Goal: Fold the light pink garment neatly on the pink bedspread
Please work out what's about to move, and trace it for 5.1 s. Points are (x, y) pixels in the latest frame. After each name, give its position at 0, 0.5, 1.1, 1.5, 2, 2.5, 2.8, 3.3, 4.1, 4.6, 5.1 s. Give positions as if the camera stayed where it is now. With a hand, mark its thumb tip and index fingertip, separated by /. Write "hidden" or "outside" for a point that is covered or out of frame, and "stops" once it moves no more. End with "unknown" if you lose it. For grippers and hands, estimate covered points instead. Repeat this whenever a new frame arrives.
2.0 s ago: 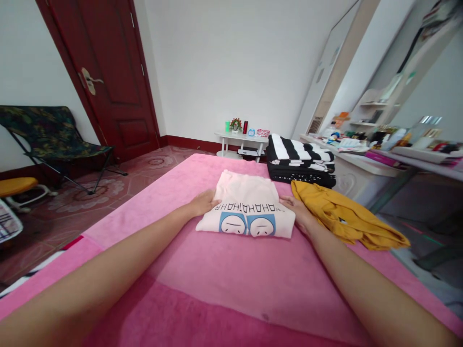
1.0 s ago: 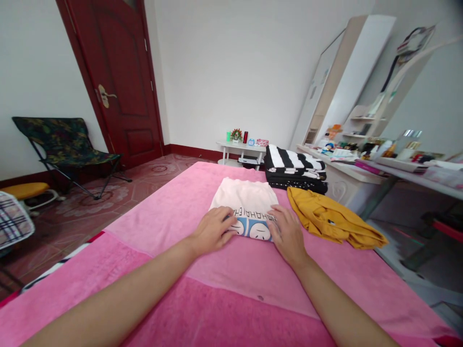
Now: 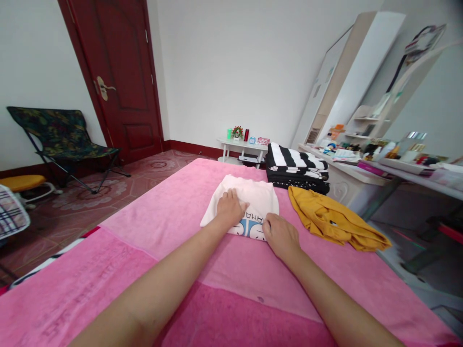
light pink printed sweatshirt: (246, 204) (247, 207) (250, 208) (251, 208) (246, 218) (246, 218) (248, 206) (247, 200) stops
left hand: (247, 202)/(236, 189) (245, 204)/(234, 194) (234, 198)/(219, 185) (234, 183)/(231, 185) (223, 203)/(225, 197) unknown
right hand: (268, 220)/(267, 225) (256, 200)/(258, 192) (266, 200)/(275, 194) (271, 192)/(266, 192) (283, 199)/(283, 196) (270, 196)/(267, 207) (270, 192)/(273, 183) (268, 208)/(268, 201) stops

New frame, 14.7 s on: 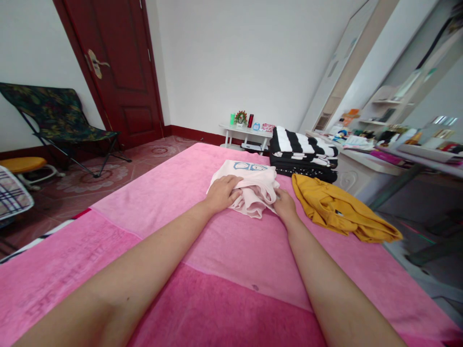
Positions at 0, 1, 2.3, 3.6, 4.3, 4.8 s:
left hand: (242, 191)/(245, 179) (242, 192)/(245, 179) (242, 192)/(245, 180) (242, 192)/(245, 179) (241, 189)/(243, 185) (226, 178)/(216, 180)
right hand: (269, 195)/(268, 190) (269, 194)/(268, 190) (269, 193)/(268, 191) (268, 195)/(268, 190) (270, 194)/(269, 190) (271, 180)/(271, 178)

